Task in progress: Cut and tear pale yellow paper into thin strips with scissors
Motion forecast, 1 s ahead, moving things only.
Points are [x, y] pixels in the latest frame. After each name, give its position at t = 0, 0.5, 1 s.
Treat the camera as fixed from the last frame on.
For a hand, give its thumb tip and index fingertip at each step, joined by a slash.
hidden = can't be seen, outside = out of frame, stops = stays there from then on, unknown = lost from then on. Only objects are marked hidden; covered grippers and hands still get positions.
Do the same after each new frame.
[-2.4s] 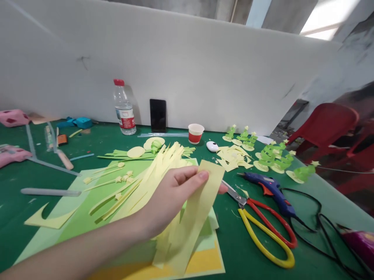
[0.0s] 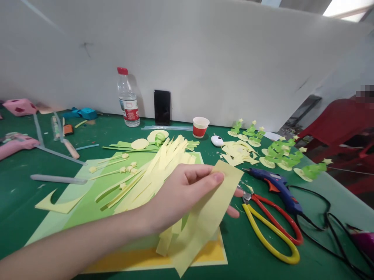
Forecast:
wide pale yellow paper strip: [207, 216] [196, 215] [177, 238]
left hand: [229, 175]/[239, 191] [218, 172]/[226, 187] [223, 190]/[213, 204]

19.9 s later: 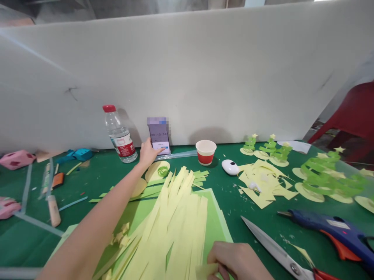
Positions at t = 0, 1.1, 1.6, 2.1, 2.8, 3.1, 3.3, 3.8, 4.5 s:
wide pale yellow paper strip: [205, 272] hidden hidden hidden outside outside [178, 271] [175, 229] hidden
left hand: [160, 143]/[157, 139] [153, 128]/[152, 126] [156, 130]/[154, 127] [155, 132]/[152, 129] unknown

